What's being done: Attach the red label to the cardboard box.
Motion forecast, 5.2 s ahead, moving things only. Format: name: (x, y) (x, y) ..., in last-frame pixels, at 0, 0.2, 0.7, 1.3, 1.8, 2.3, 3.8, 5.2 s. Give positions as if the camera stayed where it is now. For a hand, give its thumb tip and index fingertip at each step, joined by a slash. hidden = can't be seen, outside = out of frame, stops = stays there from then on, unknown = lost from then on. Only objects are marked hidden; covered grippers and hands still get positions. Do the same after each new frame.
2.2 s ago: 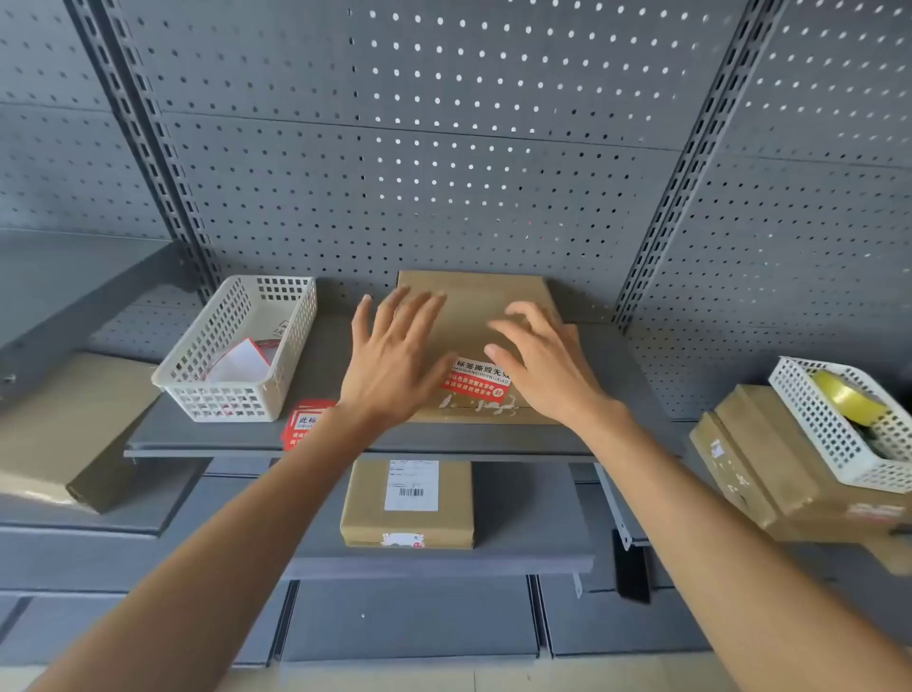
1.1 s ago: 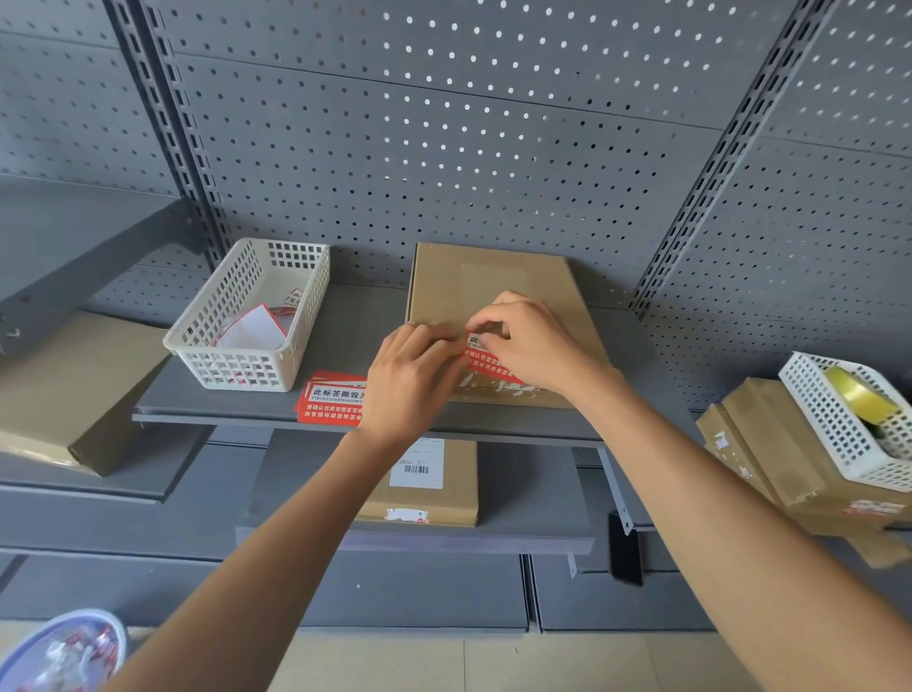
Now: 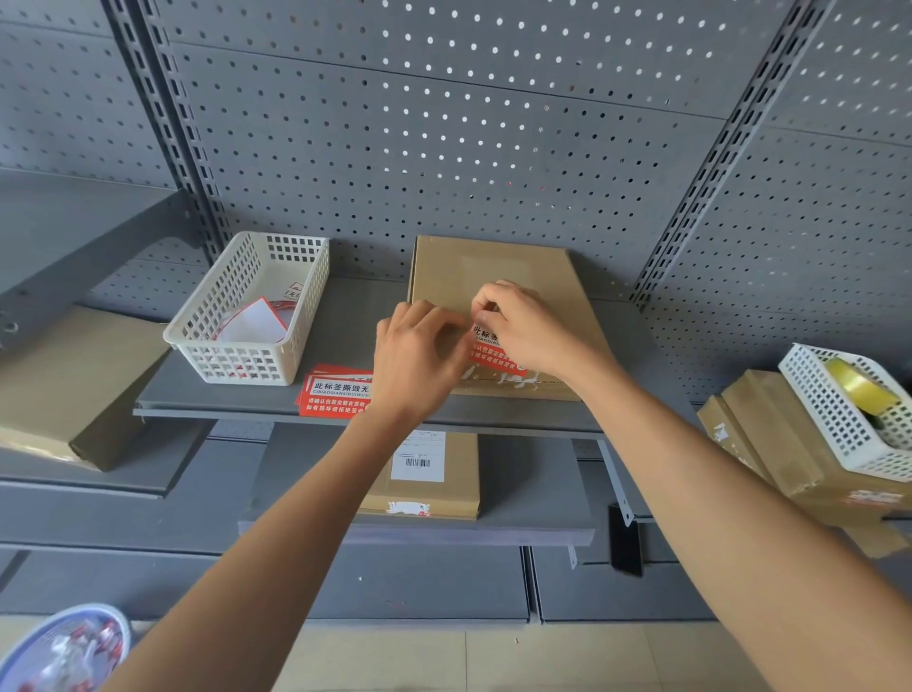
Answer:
left hand: (468, 330)/(464, 328) (478, 316)/(470, 319) (474, 317)/(470, 325) (482, 322)/(472, 324) (479, 323)/(473, 327) (477, 323)/(471, 333) (465, 354)/(457, 344) (468, 358)/(459, 355)
right hand: (480, 312)/(478, 322) (479, 311)/(474, 321) (503, 336)/(504, 338) (502, 320)/(504, 330) (517, 338)/(519, 343) (520, 338)/(521, 334) (476, 351)/(473, 345) (480, 346)/(478, 323)

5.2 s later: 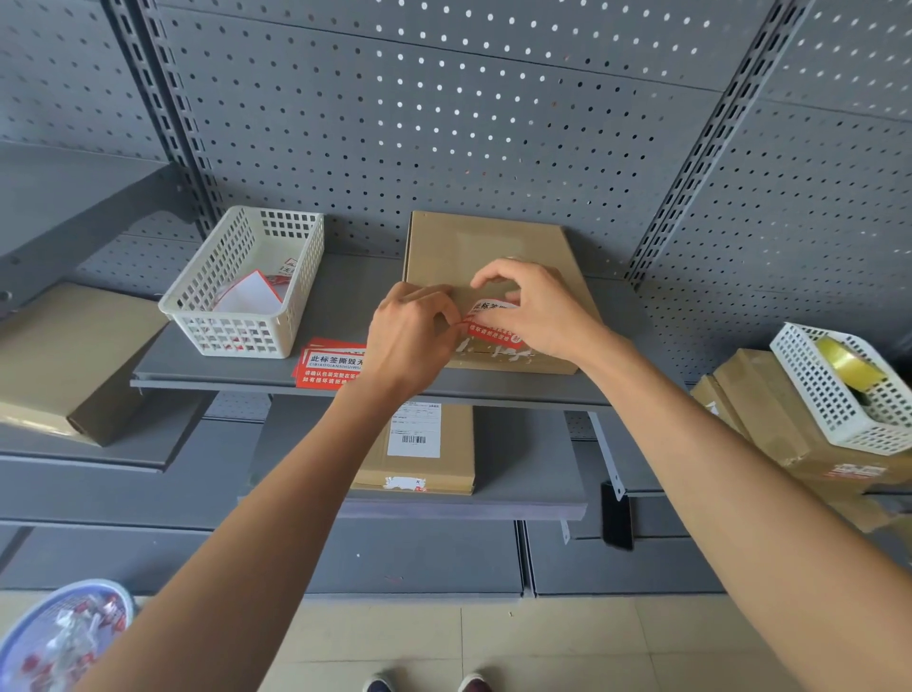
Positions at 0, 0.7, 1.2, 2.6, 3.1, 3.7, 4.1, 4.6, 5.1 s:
left hand: (463, 330)/(454, 328) (466, 322)/(459, 317) (466, 322)/(461, 319) (472, 324)/(470, 321) (476, 324)/(471, 316) (485, 323)/(478, 319) (484, 325)/(483, 316) (483, 327)/(481, 325) (481, 326)/(476, 326)
right hand: (475, 319)/(473, 295) (478, 319)/(478, 317) (486, 321)/(487, 311) (486, 323)/(488, 320) (511, 325)/(507, 322) (517, 325)/(519, 321) (518, 327)/(519, 325) (511, 335)/(516, 326) (514, 336)/(518, 335)

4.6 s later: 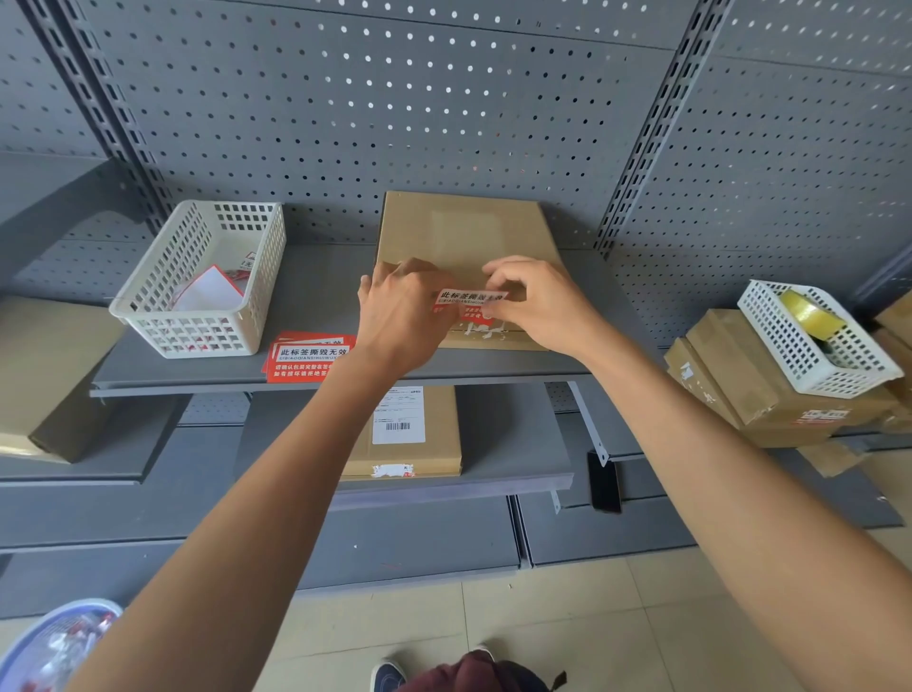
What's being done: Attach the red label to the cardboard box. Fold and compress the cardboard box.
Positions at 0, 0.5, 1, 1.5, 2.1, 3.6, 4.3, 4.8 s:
red and white label: (469, 305) (467, 304) (470, 308) (469, 310) (480, 295) (497, 267) (498, 206) (496, 200)
flat brown cardboard box: (465, 268) (465, 268) (465, 268) (465, 268) (465, 268) (487, 242) (493, 207) (493, 204)
left hand: (453, 305)/(451, 304) (451, 305)/(446, 306) (450, 308)/(451, 302) (453, 309)/(448, 306) (450, 285)/(444, 300) (471, 263)/(465, 272) (466, 191)/(468, 214) (465, 185)/(465, 214)
right hand: (482, 312)/(487, 303) (485, 313)/(489, 311) (484, 315)/(487, 310) (484, 324)/(486, 315) (508, 296)/(501, 294) (525, 262)/(527, 257) (531, 196)/(530, 208) (527, 184)/(527, 201)

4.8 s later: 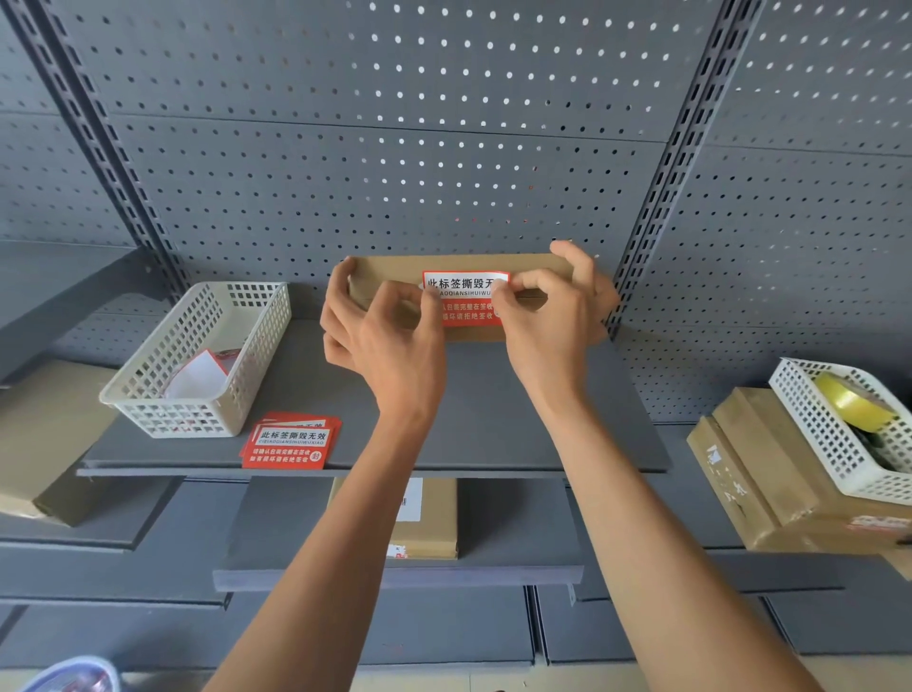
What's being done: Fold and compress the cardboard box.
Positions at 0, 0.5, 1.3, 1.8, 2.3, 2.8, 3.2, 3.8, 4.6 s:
left hand: (433, 285)/(432, 313) (431, 281)/(434, 312) (436, 286)/(436, 312) (436, 286)/(435, 316) (459, 276)/(432, 296) (453, 270)/(434, 291) (436, 270)/(438, 290) (463, 278)/(427, 282) (464, 294)/(428, 278)
right hand: (498, 283)/(500, 298) (496, 284)/(501, 300) (501, 286)/(506, 303) (507, 288)/(517, 291) (476, 271)/(523, 253) (487, 268)/(522, 257) (517, 276)/(520, 258) (484, 272)/(518, 255) (477, 288)/(523, 248)

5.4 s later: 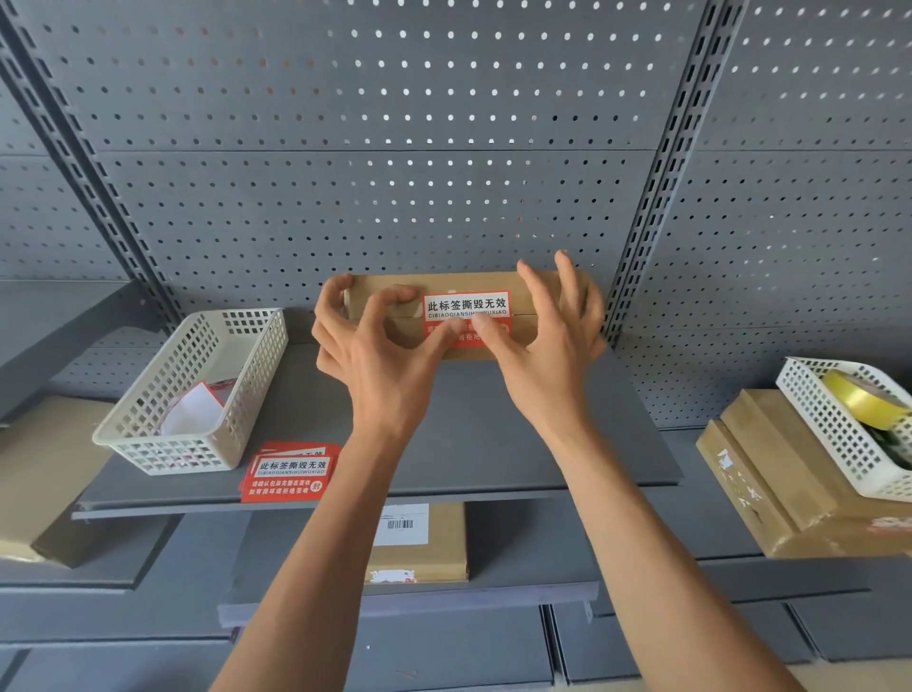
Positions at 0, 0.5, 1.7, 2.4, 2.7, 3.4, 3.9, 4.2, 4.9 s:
left hand: (463, 319)/(424, 297) (447, 335)/(419, 296) (444, 314)/(421, 295) (423, 298)/(418, 293) (456, 295)/(420, 296) (444, 288)/(418, 307) (431, 299)/(412, 295) (438, 324)/(406, 292) (474, 338)/(410, 292)
right hand: (478, 310)/(519, 265) (496, 318)/(525, 265) (503, 299)/(521, 266) (525, 304)/(527, 268) (476, 296)/(521, 266) (469, 290)/(520, 276) (509, 294)/(526, 271) (502, 311)/(524, 273) (470, 336)/(526, 258)

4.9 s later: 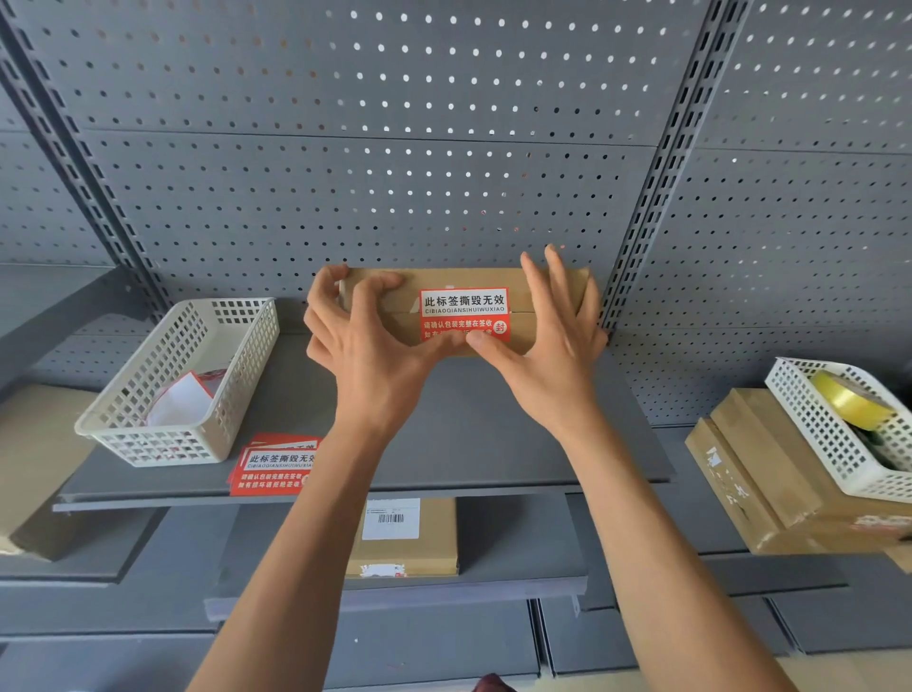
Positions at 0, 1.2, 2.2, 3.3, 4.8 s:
red and white label: (465, 315) (464, 317) (461, 312) (464, 322) (456, 417)
flat brown cardboard box: (467, 312) (467, 311) (463, 307) (466, 318) (452, 362)
left hand: (472, 332)/(407, 283) (463, 297)/(407, 286) (441, 278)/(402, 286) (435, 344)/(403, 294) (380, 450)/(391, 404)
right hand: (467, 329)/(526, 252) (467, 298)/(518, 264) (475, 278)/(514, 261) (505, 345)/(512, 266) (540, 434)/(500, 371)

